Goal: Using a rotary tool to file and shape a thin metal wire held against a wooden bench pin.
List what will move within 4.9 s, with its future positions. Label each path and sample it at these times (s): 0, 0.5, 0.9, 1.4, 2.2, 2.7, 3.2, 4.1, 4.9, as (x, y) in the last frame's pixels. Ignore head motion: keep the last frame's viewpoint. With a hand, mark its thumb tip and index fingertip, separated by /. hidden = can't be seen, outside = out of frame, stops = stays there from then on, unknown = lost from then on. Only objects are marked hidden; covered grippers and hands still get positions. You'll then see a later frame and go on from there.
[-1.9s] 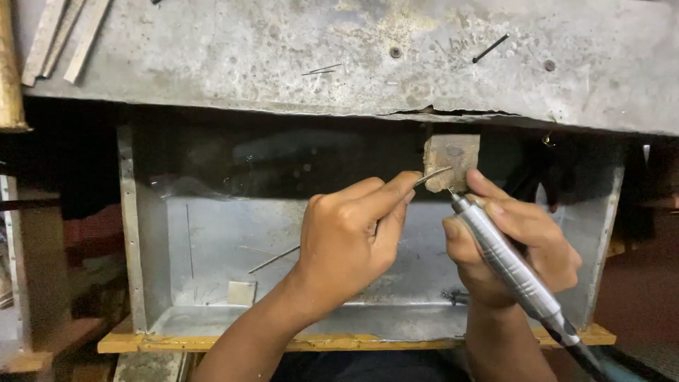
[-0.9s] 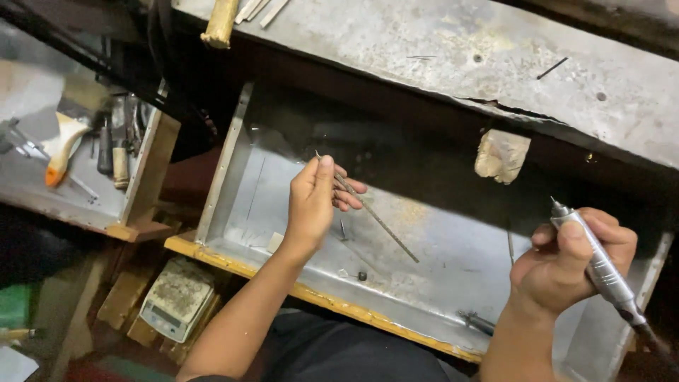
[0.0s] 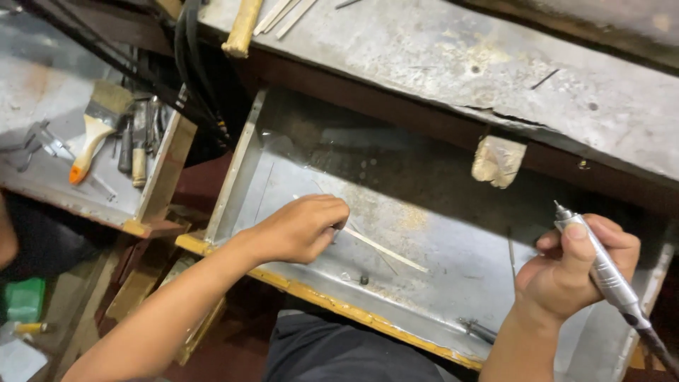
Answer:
silver rotary tool handpiece: (601, 265) (603, 265) (581, 264) (574, 236) (520, 221) stops
thin flat metal strip: (359, 236) (451, 165) (468, 146) (412, 163) (410, 173) stops
left hand: (324, 232)/(329, 232) (443, 178)/(456, 167) (467, 156)/(508, 136) (464, 164)/(475, 149) (457, 166)/(476, 155) (453, 169)/(474, 157) (448, 172)/(472, 156) stops
right hand: (579, 229)/(592, 233) (580, 230)/(595, 233) (547, 232)/(575, 232) (537, 199)/(580, 198) (484, 189)/(518, 189) (490, 184)/(518, 193) (490, 187)/(520, 196) (486, 180)/(516, 197) (480, 185)/(517, 198)

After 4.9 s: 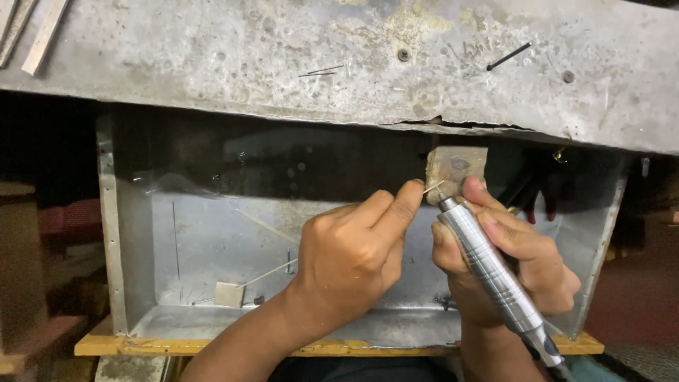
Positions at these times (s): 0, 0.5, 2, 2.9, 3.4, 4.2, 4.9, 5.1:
thin flat metal strip: (342, 233) (342, 235) (349, 234) (352, 233) (357, 231) stops
left hand: (388, 216)/(419, 185) (389, 212)/(418, 185) (387, 216)/(422, 188) (388, 219)/(418, 186) (410, 205)/(419, 193) (397, 219)/(420, 190) (406, 204)/(414, 209) (393, 215)/(415, 212)

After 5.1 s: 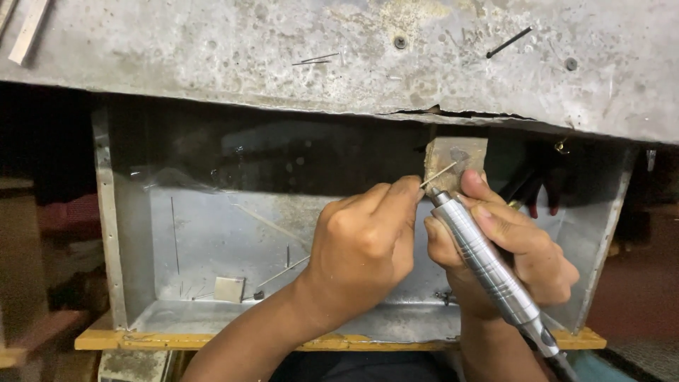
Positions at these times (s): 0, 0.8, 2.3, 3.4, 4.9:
thin flat metal strip: (356, 224) (358, 219) (363, 217) (364, 218) (372, 212)
left hand: (392, 208)/(413, 204) (401, 201)/(420, 176) (392, 210)/(415, 185) stops

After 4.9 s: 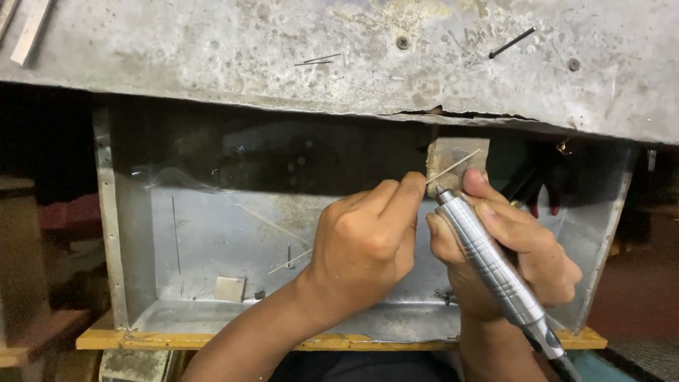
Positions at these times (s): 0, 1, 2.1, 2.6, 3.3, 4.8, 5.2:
thin flat metal strip: (373, 212) (375, 214) (382, 207) (383, 207) (383, 208) (392, 204) (391, 202)

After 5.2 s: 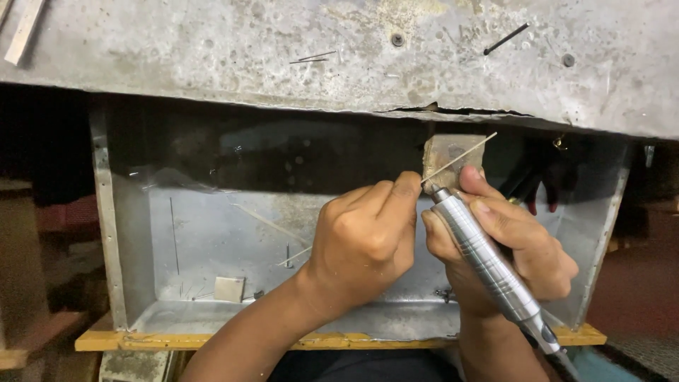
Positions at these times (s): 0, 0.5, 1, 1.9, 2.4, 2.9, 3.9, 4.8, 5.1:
thin flat metal strip: (387, 199) (391, 200) (389, 200) (397, 196) (397, 196) (395, 196) (396, 195) (404, 191) (406, 190)
left hand: (390, 204)/(415, 181) (393, 206)/(411, 202) (391, 207)/(416, 182) (412, 193)/(421, 182) (408, 190)/(417, 182) (400, 190)/(418, 180) (400, 187)/(417, 185) (408, 194)/(415, 193) (402, 194)/(411, 204)

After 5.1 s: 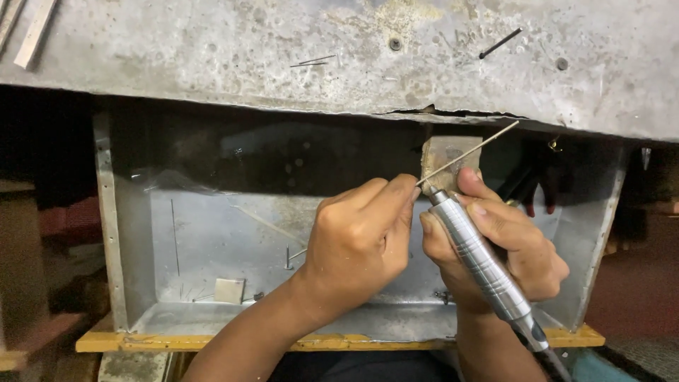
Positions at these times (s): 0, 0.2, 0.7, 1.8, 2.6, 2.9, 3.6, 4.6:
left hand: (401, 194)/(409, 204) (397, 197)/(408, 205) (386, 200)/(412, 184) (392, 196)/(412, 182) (408, 195)/(409, 212) (404, 197)/(413, 202) (383, 206)/(413, 184) (385, 204)/(413, 181)

